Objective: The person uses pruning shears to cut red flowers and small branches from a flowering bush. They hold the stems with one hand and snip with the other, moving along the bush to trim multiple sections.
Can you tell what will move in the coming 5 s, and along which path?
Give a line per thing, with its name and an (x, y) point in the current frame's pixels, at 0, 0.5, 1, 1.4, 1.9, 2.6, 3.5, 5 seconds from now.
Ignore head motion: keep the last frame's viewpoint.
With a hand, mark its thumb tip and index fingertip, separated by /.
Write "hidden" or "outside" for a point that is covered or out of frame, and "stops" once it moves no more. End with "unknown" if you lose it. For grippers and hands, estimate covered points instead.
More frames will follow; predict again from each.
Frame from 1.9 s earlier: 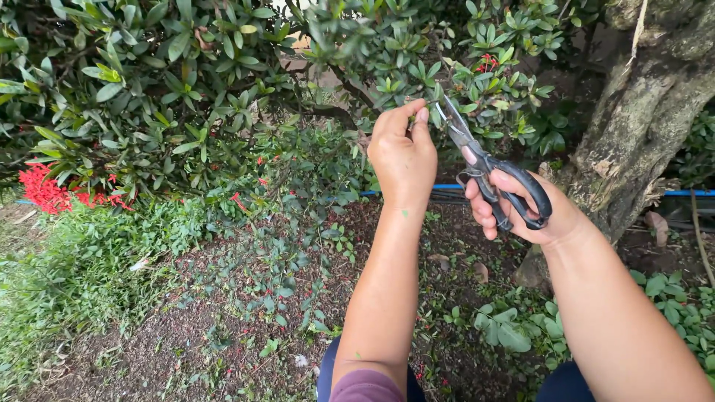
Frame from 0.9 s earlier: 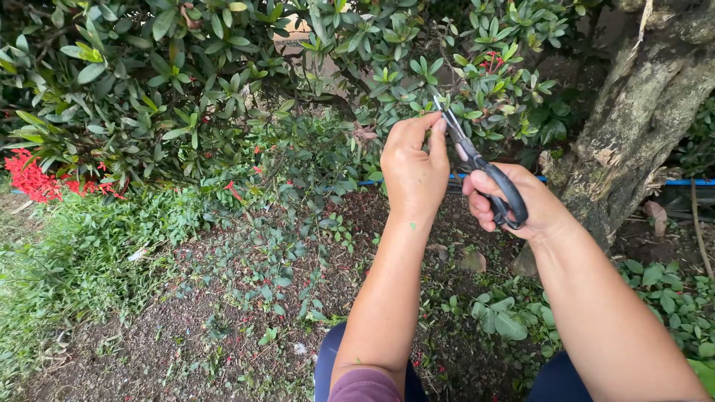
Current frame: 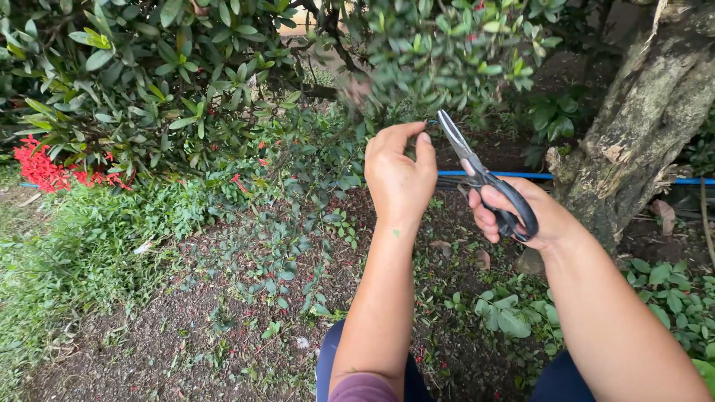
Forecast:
black-handled pruning shears: (481, 174) (495, 175) (475, 157) (466, 148) (463, 161) (489, 171) (451, 177) (430, 184)
left hand: (423, 136)/(418, 126) (442, 88)/(415, 56) (422, 97)/(417, 92) (425, 104)/(421, 100) (419, 111)/(416, 109) (419, 139)/(412, 127) (383, 128)/(376, 119) (372, 159)/(364, 149)
right hand: (487, 190)/(475, 202) (508, 188)/(485, 202) (488, 165)/(469, 185) (478, 159)/(460, 177) (461, 177)/(460, 190) (504, 182)/(484, 199) (464, 186)/(445, 197) (439, 199)/(431, 213)

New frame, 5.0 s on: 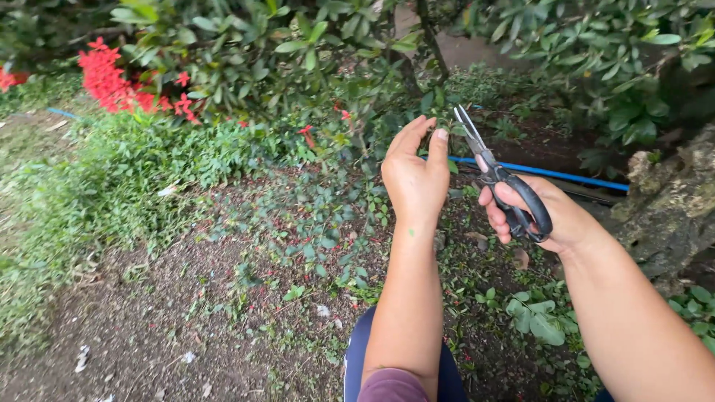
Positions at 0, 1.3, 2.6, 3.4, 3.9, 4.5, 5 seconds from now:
black-handled pruning shears: (493, 170) (601, 155) (668, 171) (468, 164) (419, 153) (413, 163) (388, 167)
left hand: (439, 132)/(431, 120) (550, 139)/(531, 87) (665, 180)/(655, 110) (430, 151)/(421, 96) (347, 127)/(330, 86) (317, 136)/(293, 100) (330, 68)/(284, 29)
right hand: (501, 188)/(487, 201) (607, 170)/(575, 181) (688, 186)/(646, 190) (482, 178)/(456, 190) (432, 171)/(404, 180) (427, 186)/(401, 156) (405, 191)/(375, 198)

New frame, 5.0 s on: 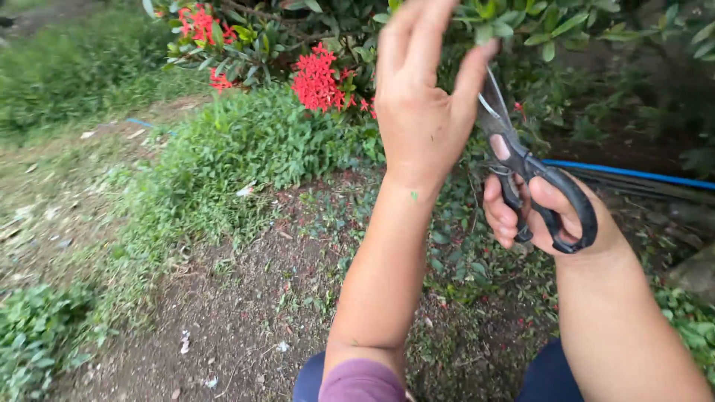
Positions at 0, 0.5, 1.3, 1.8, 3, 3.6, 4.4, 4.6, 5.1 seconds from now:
black-handled pruning shears: (517, 160) (516, 183) (493, 189) (505, 183) (493, 165) (479, 146) (485, 155) (484, 150) (468, 144)
small green leafy sprig: hidden (435, 133) (446, 170) (342, 170) hidden hidden hidden hidden hidden
left hand: (480, 48)/(443, 5) (445, 130)/(440, 121) (451, 163)/(450, 154) (432, 156)/(426, 129) (419, 106)/(413, 98) (428, 108)/(424, 101) (418, 75)/(365, 44) (413, 61)/(389, 40) (416, 96)/(408, 91)
right hand: (545, 185)/(495, 194) (532, 205)/(504, 212) (497, 211)/(490, 216) (512, 207)/(497, 209) (513, 181)/(485, 195) (499, 158)/(472, 175) (504, 172)/(477, 185) (502, 167)/(475, 181) (486, 157)/(461, 173)

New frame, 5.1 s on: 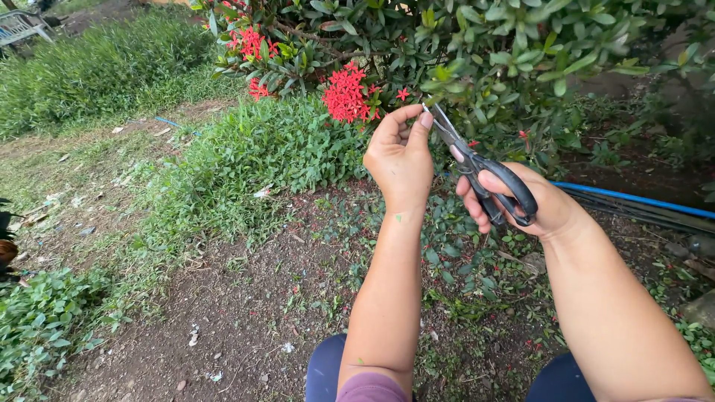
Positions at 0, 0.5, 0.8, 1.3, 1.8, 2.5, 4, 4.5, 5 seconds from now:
black-handled pruning shears: (473, 163) (470, 169) (490, 165) (484, 164) (474, 166) (508, 173) (526, 181) (517, 176) (511, 172)
left hand: (427, 115)/(421, 109) (433, 110)/(399, 80) (452, 55)/(425, 27) (423, 98)/(417, 98) (425, 117)/(418, 116) (445, 71)/(442, 61) (464, 125)/(463, 119) (460, 125)/(457, 116) (456, 123)/(456, 117)
right hand: (487, 177)/(464, 190) (476, 185)/(467, 197) (505, 180)/(483, 195) (502, 177)/(473, 193) (472, 183)/(466, 193) (533, 191)/(493, 202) (563, 201)/(503, 207) (527, 201)/(505, 209) (529, 186)/(499, 200)

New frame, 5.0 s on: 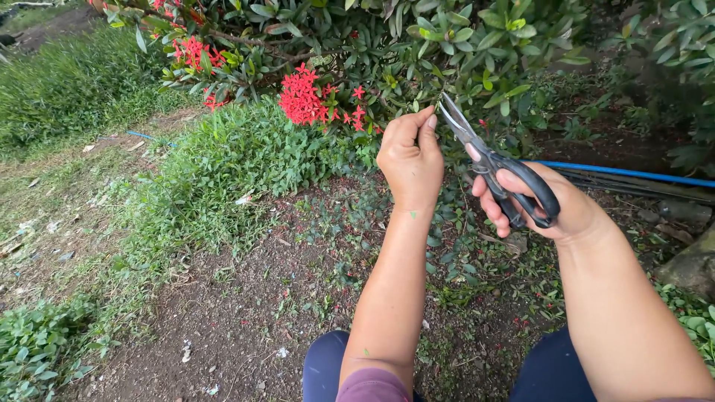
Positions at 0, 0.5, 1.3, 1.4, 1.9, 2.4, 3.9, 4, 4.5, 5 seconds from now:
black-handled pruning shears: (488, 162) (487, 168) (475, 172) (479, 172) (554, 170) (549, 154) (530, 180) (530, 177) (519, 149) (509, 168)
left hand: (429, 117)/(428, 111) (422, 121)/(421, 109) (419, 128)/(412, 120) (417, 130)/(411, 121) (487, 84)/(473, 43) (498, 65)/(498, 55) (444, 114)/(442, 106) (447, 118)/(445, 111) (458, 137)/(457, 132) (446, 141)/(444, 135)
right hand: (507, 174)/(479, 191) (493, 185)/(480, 197) (477, 192)/(471, 203) (489, 192)/(476, 203) (588, 196)/(525, 199) (581, 172)/(521, 188) (560, 195)/(513, 211) (561, 194)/(508, 206) (556, 151)/(500, 184) (522, 184)/(498, 197)

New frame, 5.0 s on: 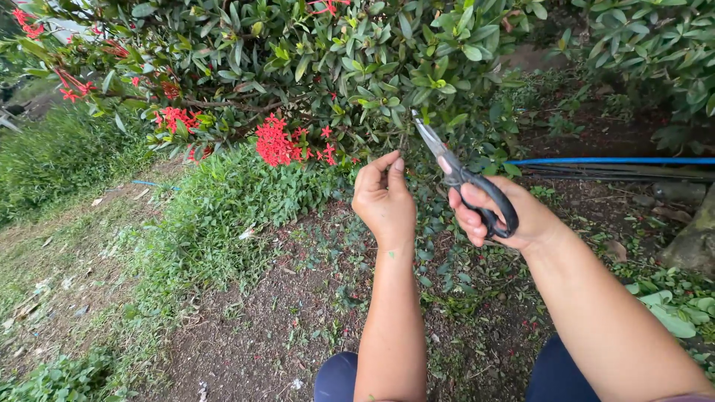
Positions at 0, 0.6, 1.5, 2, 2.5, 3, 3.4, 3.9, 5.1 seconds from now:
black-handled pruning shears: (458, 174) (455, 194) (451, 186) (457, 191) (427, 159) (397, 149) (378, 182) (316, 202) (310, 203)
left hand: (397, 160)/(394, 156) (390, 162)/(389, 156) (385, 167)/(386, 160) (366, 137)/(341, 124) (335, 97)/(331, 88) (340, 118)/(336, 112) (291, 156)/(280, 154) (226, 173)/(220, 168) (206, 185)/(200, 180)
right hand: (470, 188)/(456, 203) (474, 199)/(455, 220) (457, 201)/(453, 211) (488, 211)/(446, 207) (450, 171)/(417, 187) (417, 156)/(401, 178) (396, 194)/(386, 210) (335, 203)/(310, 210) (330, 212)/(320, 226)

